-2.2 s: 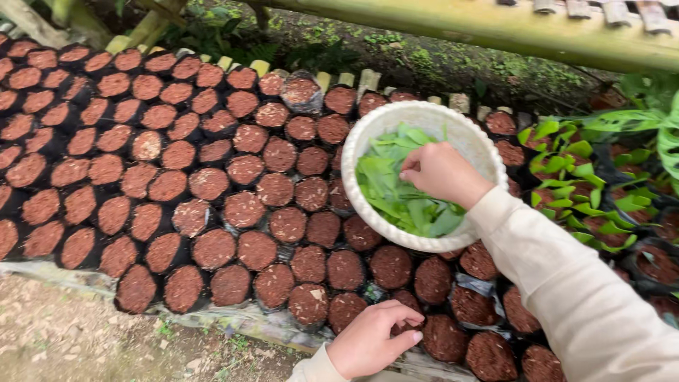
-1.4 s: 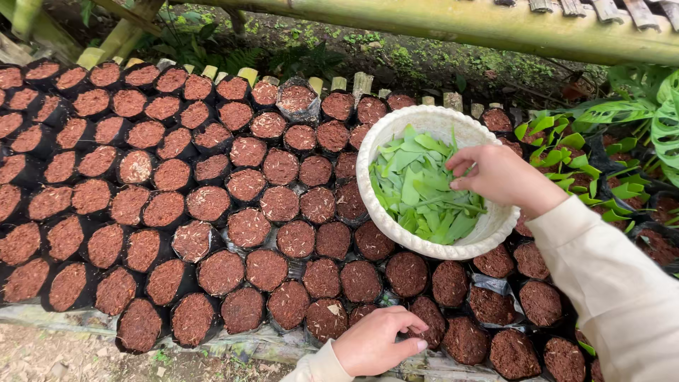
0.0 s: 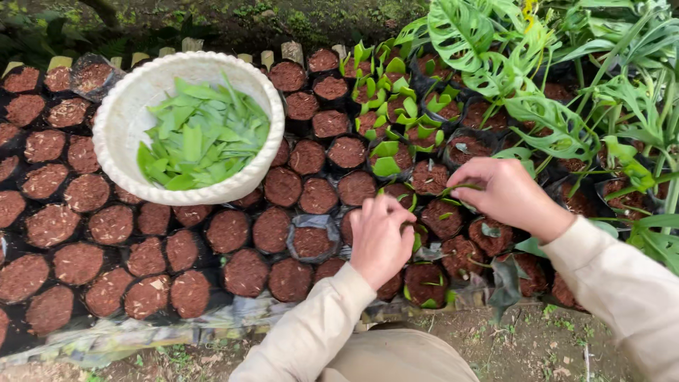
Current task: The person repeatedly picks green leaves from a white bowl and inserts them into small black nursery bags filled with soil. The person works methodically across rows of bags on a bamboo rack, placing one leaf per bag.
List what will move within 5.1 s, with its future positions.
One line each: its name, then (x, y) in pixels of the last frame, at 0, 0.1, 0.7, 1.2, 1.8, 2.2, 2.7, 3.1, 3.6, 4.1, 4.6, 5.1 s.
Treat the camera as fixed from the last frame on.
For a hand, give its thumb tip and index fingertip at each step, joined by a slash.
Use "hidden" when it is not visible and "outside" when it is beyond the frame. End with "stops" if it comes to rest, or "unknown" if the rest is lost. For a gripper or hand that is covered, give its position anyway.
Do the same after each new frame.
green leaf cutting: (456, 188) (469, 191) hidden hidden hidden hidden hidden hidden (452, 200) (446, 195) (446, 189) (442, 184)
left hand: (408, 230)/(408, 223) (421, 216)/(421, 211) (419, 209)/(415, 211) (422, 211)/(417, 207) (422, 211)/(420, 209) (422, 211)/(420, 209) (424, 209)/(422, 209) (426, 201)/(421, 201) (429, 197)/(426, 202) (428, 195)/(426, 200) stops
right hand: (453, 192)/(451, 182) (459, 198)/(456, 189) (445, 201)/(442, 197) (445, 207)/(434, 195) (440, 199)/(435, 199) (436, 200)/(432, 200) (442, 204)/(435, 197) (453, 204)/(440, 202) (456, 204)/(438, 204) (449, 201)/(435, 202) (444, 204)/(444, 192) (443, 203)/(444, 190)

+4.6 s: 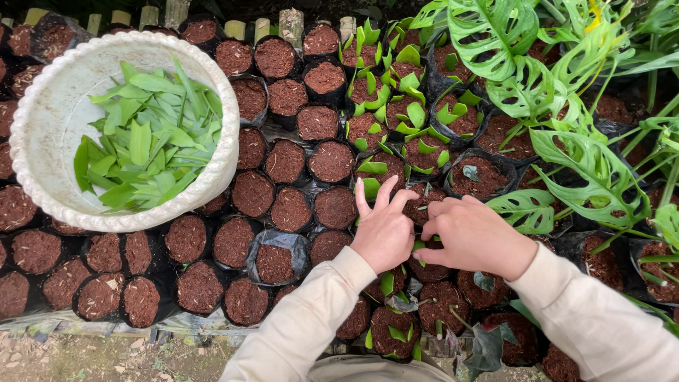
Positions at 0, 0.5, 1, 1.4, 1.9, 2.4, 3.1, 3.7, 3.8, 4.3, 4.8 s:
green leaf cutting: (419, 253) (419, 238) hidden hidden hidden hidden hidden hidden hidden (391, 247) (391, 247)
left hand: (408, 240)/(405, 241) (406, 238)/(404, 239) (406, 240)/(403, 239) (414, 261)/(408, 247) (418, 258)/(415, 235) (417, 257)/(417, 232) (407, 252)/(407, 251) (400, 255)/(407, 248) (402, 255)/(410, 248) (348, 268)/(363, 244) (205, 334)/(205, 293)
right hand: (422, 258)/(428, 240) (426, 250)/(430, 235) (427, 245)/(429, 243) (432, 248)/(428, 238) (437, 254)/(424, 230) (428, 248)/(424, 227) (436, 247)/(436, 235) (445, 245)/(434, 238) (444, 239)/(435, 236) (454, 251)/(454, 245) (218, 160)/(207, 146)

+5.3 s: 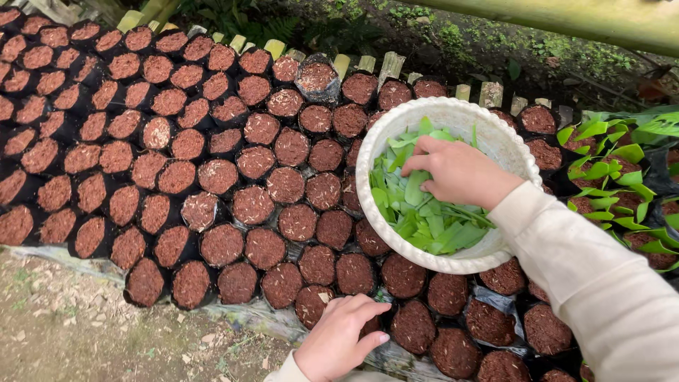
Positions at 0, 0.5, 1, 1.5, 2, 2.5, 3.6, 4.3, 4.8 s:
green leaf cutting: hidden (473, 198) outside outside outside outside hidden (669, 345) (669, 348)
left hand: (382, 340)/(385, 309) (457, 377)/(471, 349) (620, 349)/(632, 343) outside outside/(678, 332) outside (664, 307)/(669, 307) (639, 360)/(649, 346) (604, 364)/(614, 343)
right hand: (424, 191)/(409, 178) (485, 211)/(495, 200) outside outside outside outside (671, 349)/(678, 347) (664, 357)/outside (643, 352)/(670, 366)

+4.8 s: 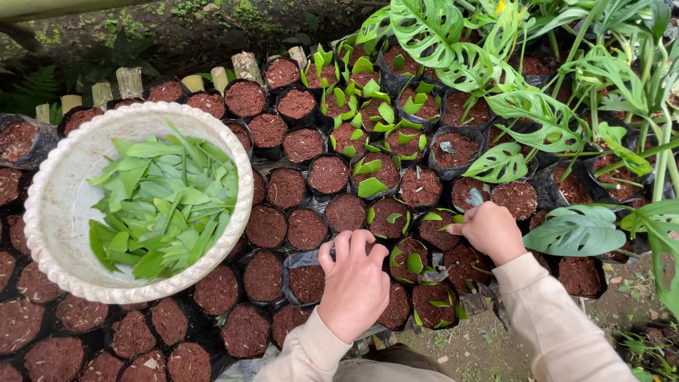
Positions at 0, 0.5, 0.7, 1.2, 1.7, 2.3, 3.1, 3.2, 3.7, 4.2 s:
green leaf cutting: hidden hidden hidden hidden hidden (216, 125) (477, 231) (469, 237) (457, 239) (454, 250)
left hand: (380, 277)/(383, 255) (381, 280)/(384, 259) (384, 285)/(386, 267) (250, 341)/(246, 322) (175, 355)/(178, 338) (259, 366)/(262, 348) (456, 276)/(442, 249) (458, 272)/(441, 246) (456, 266)/(443, 245) (445, 250)/(440, 248)
right hand: (447, 232)/(468, 231) (459, 222)/(466, 217) (456, 221)/(467, 214) (199, 196)/(192, 195) (186, 205)/(191, 187) (183, 134)/(182, 123) (485, 235)/(482, 227) (482, 238)/(478, 229) (471, 231)/(460, 226) (462, 243)/(453, 236)

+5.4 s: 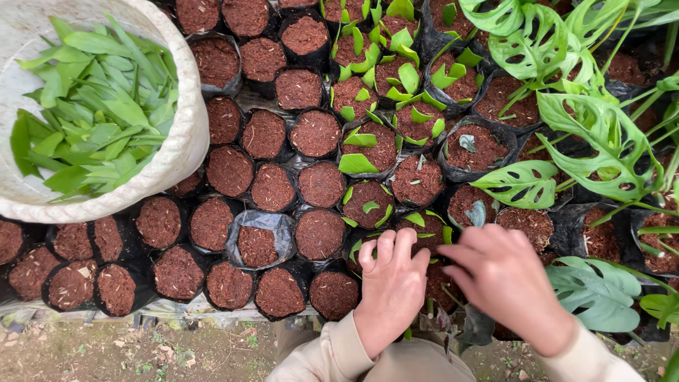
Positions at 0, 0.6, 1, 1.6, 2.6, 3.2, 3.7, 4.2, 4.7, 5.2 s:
green leaf cutting: hidden hidden hidden hidden hidden hidden (146, 151) (183, 139) (193, 159) (335, 274)
left hand: (421, 267)/(423, 258) (420, 296)/(424, 272) (397, 314)/(401, 289) (273, 318)/(263, 314) (138, 288)/(133, 281) (123, 268)/(124, 250) (119, 265)/(121, 249) (128, 244)/(127, 228) (155, 285)/(175, 253) (287, 298)/(296, 290)
right hand: (450, 272)/(448, 252) (478, 287)/(461, 263) (475, 276)/(456, 248) (456, 257)/(442, 236) (116, 178)/(99, 152) (90, 152)/(78, 132) (91, 142)/(98, 135) (120, 126)/(132, 119) (134, 180)/(141, 150) (344, 331)/(345, 288)

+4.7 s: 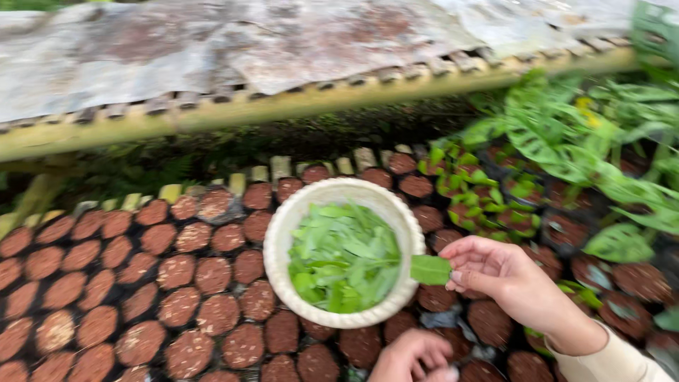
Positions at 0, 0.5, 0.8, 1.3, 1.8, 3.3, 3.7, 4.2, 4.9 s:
green leaf cutting: (430, 270) (544, 339) (585, 329) (635, 322) (562, 317) (547, 321) (550, 318) (550, 318) hidden
left hand: (450, 370)/(443, 343) (554, 346)/(548, 344) (543, 323)/(544, 309) (521, 324)/(525, 315) (558, 303)/(555, 303) (550, 300)/(551, 303) (547, 303)/(557, 303) (558, 305)/(566, 305) outside
right hand: (458, 273)/(445, 258) (612, 357)/(583, 329) (613, 338)/(611, 325) (663, 327)/(665, 319) (596, 314)/(598, 308) (574, 310)/(577, 308) (623, 311)/(625, 302) (655, 324)/(643, 306) (588, 309)/(575, 265)

